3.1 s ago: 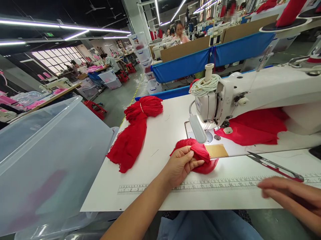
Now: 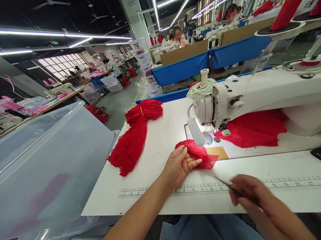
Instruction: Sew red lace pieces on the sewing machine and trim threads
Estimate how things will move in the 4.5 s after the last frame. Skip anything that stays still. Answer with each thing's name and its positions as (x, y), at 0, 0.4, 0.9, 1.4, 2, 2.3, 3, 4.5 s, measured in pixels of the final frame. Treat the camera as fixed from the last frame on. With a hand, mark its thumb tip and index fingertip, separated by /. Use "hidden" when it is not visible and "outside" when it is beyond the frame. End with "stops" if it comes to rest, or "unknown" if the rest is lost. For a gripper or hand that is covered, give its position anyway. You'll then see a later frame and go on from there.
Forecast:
red lace fabric piece: (198, 153) (197, 154) (196, 153) (196, 152) (196, 153) (196, 153) (196, 153) (191, 155)
red and black thread snips: (233, 189) (222, 163) (218, 161) (216, 160) (215, 172) (216, 166) (261, 172) (258, 166)
left hand: (189, 146)/(189, 150) (186, 147)/(191, 148) (187, 147)/(192, 148) (187, 147)/(192, 148) (190, 146)/(192, 149) (193, 147)/(196, 150) (197, 152)/(195, 151) (186, 145)/(191, 151)
right hand: (234, 191)/(222, 174) (223, 168)/(217, 155) (224, 166)/(217, 154) (223, 165)/(215, 153) (218, 174)/(207, 164) (207, 165)/(205, 158) (255, 174)/(255, 165) (201, 176)/(199, 178)

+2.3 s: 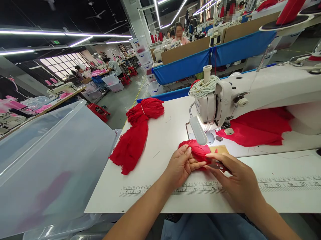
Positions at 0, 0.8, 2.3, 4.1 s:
red lace fabric piece: (199, 151) (199, 152) (194, 153) (304, 187)
red and black thread snips: (219, 165) (265, 171) (263, 166) hidden
left hand: (195, 146)/(198, 148) (199, 150)/(198, 150) (188, 144)/(193, 150) (303, 183)/(287, 184)
right hand: (210, 164)/(208, 157) (258, 173)/(258, 165) (204, 174)/(201, 177) outside

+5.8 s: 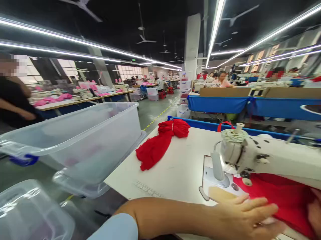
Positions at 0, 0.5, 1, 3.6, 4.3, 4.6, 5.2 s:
red lace fabric piece: (152, 150) (152, 153) (151, 153) (144, 137) (180, 214) (199, 201) (198, 207)
left hand: outside/(283, 230) (151, 146)/(152, 147) (154, 147)/(153, 146) (145, 119)/(147, 115) (182, 186)/(173, 196) (185, 171)/(183, 174) (190, 177)/(195, 183)

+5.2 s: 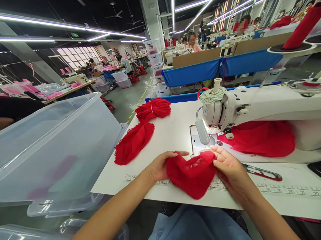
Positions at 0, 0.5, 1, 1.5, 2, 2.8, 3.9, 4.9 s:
red lace fabric piece: (192, 175) (195, 179) (195, 174) (194, 167) (193, 168) (188, 177) (192, 162) (194, 176)
left hand: (179, 152)/(185, 155) (199, 150)/(193, 155) (192, 158)/(194, 161) (190, 144)/(191, 146) (191, 147)/(193, 148) (178, 152)/(186, 154) (190, 158)/(186, 148) (183, 161)/(188, 156)
right hand: (210, 155)/(209, 146) (208, 155)/(208, 147) (214, 154)/(213, 147) (215, 154)/(212, 146) (213, 154)/(209, 146) (208, 191)/(201, 188) (215, 174)/(209, 163) (217, 195)/(218, 190)

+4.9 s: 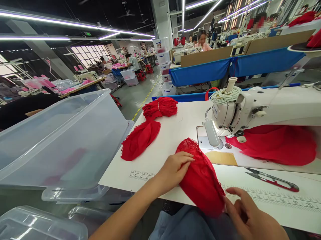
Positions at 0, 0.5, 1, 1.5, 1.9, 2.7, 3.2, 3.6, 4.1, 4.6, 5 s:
red lace fabric piece: (201, 177) (196, 176) (201, 176) (222, 185) (224, 184) (219, 181) (217, 171) (208, 179) (204, 166) (202, 170) (202, 172)
left hand: (190, 161)/(196, 157) (181, 151)/(177, 154) (190, 149)/(188, 150) (222, 163)/(219, 163) (225, 162)/(221, 163) (216, 154)/(211, 163) (202, 142)/(212, 146) (197, 152)/(206, 155) (199, 148)/(199, 149) (201, 145)/(198, 151) (201, 145)/(201, 152)
right hand: (225, 199)/(225, 194) (213, 191)/(209, 182) (225, 187)/(218, 175) (233, 175)/(230, 170) (232, 172)/(231, 168) (223, 160)/(221, 168) (236, 177)/(233, 180) (221, 166)/(220, 167) (217, 166)/(219, 180) (208, 173)/(208, 187) (207, 180)/(217, 201)

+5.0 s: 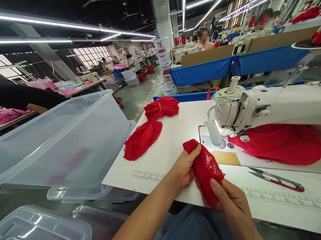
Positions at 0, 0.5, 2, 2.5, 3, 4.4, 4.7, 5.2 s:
red lace fabric piece: (205, 171) (205, 167) (211, 186) (201, 182) (198, 181) (213, 196) stops
left hand: (204, 144)/(203, 151) (206, 150)/(203, 153) (217, 155)/(208, 167) (204, 146)/(200, 157) (200, 141)/(194, 153) (214, 156)/(209, 173) (202, 144)/(211, 161) (223, 160)/(215, 171)
right hand: (210, 179)/(220, 200) (216, 167)/(217, 183) (213, 171)/(215, 184) (208, 188)/(210, 202) (207, 186)/(213, 205) (217, 174)/(220, 188) (221, 176)/(222, 187) (220, 182)/(225, 200)

